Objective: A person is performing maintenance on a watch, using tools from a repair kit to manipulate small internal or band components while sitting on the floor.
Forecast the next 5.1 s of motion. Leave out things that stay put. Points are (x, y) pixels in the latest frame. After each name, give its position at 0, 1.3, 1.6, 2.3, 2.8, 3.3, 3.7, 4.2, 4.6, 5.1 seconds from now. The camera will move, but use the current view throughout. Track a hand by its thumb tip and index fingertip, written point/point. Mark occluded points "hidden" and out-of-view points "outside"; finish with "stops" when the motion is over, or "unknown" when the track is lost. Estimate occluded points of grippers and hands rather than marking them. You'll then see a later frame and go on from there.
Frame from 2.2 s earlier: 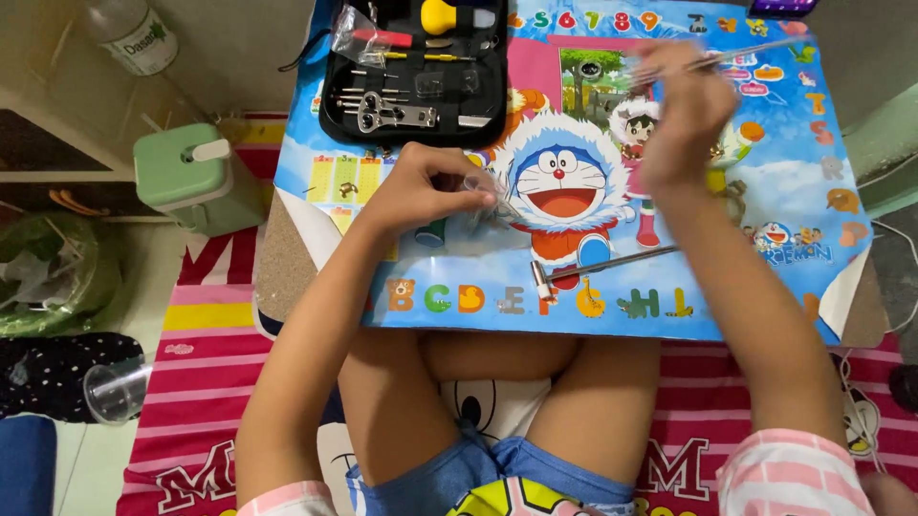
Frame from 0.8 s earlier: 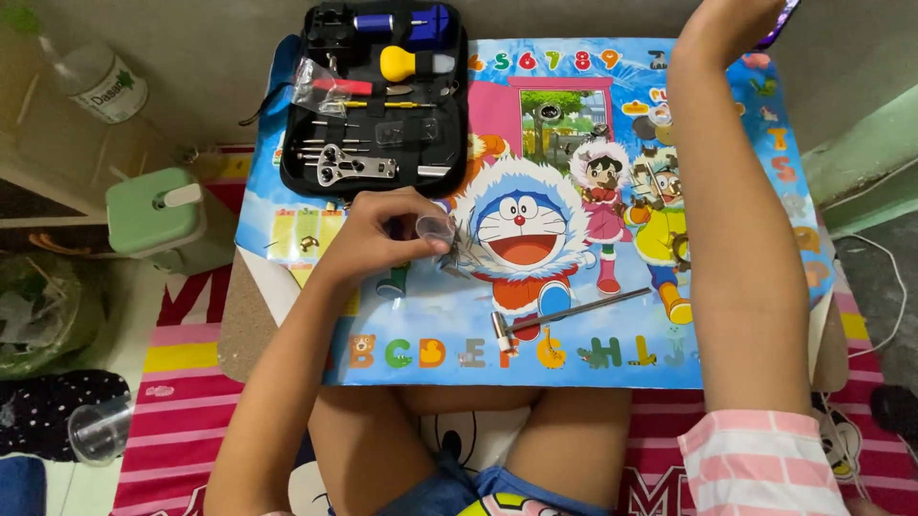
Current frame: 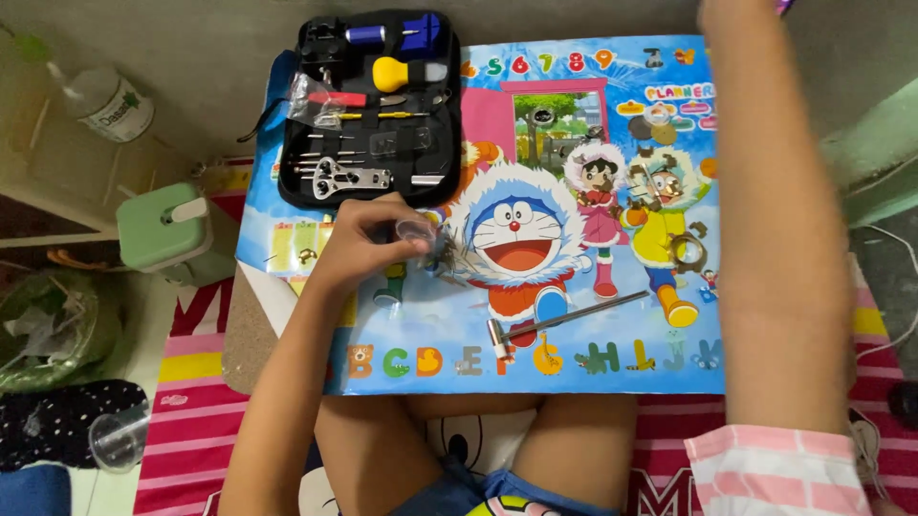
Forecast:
metal tweezers: hidden hidden (573, 34) outside (539, 21) (560, 198) (585, 200) (631, 168) (626, 170) (575, 225)
left hand: (425, 253)/(429, 231) (432, 254)/(432, 233) (431, 256)/(433, 234) (430, 259)/(435, 232) (434, 258)/(434, 233) (433, 258)/(432, 233) (428, 261)/(430, 233) (424, 264)/(425, 234) (416, 257)/(419, 232) (413, 246)/(412, 222)

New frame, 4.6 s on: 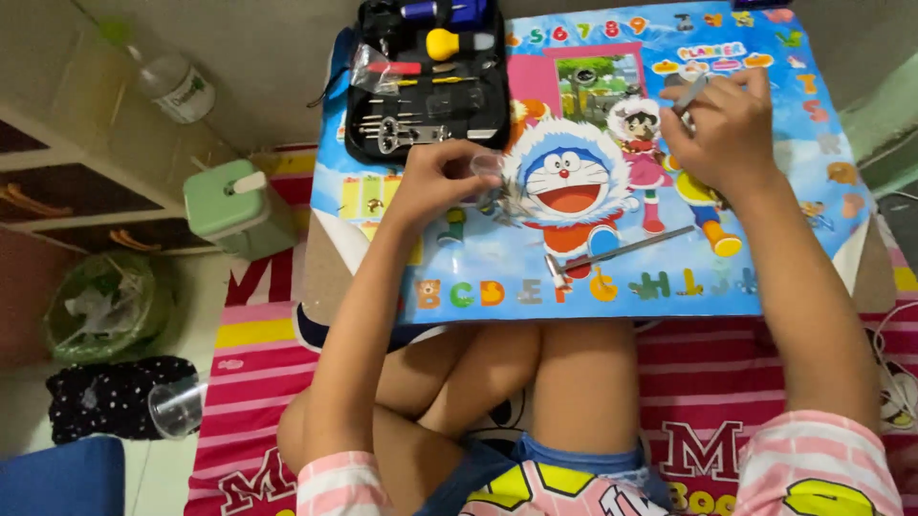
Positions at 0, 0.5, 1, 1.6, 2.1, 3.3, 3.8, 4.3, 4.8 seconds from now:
metal tweezers: (684, 100) (643, 144) (593, 193) (587, 200) (582, 203) (534, 141) (512, 117) (551, 101) (548, 123)
small clear plastic container: (486, 168) (478, 155) (467, 158) (483, 164) (483, 166) (473, 162) (463, 156) (459, 149) (455, 149)
left hand: (493, 183)/(494, 161) (491, 172)/(488, 152) (482, 170)/(471, 157) (493, 181)/(485, 161) (494, 185)/(486, 163) (490, 179)/(479, 160) (480, 162)/(474, 156) (473, 156)/(468, 155) (472, 159)/(465, 154)
right hand: (669, 101)/(669, 108) (618, 140)/(613, 133) (565, 195)/(554, 184) (559, 204)/(555, 196) (556, 202)/(564, 206) (500, 138)/(514, 158) (488, 119)/(504, 148) (529, 110)/(534, 118) (535, 126)/(543, 139)

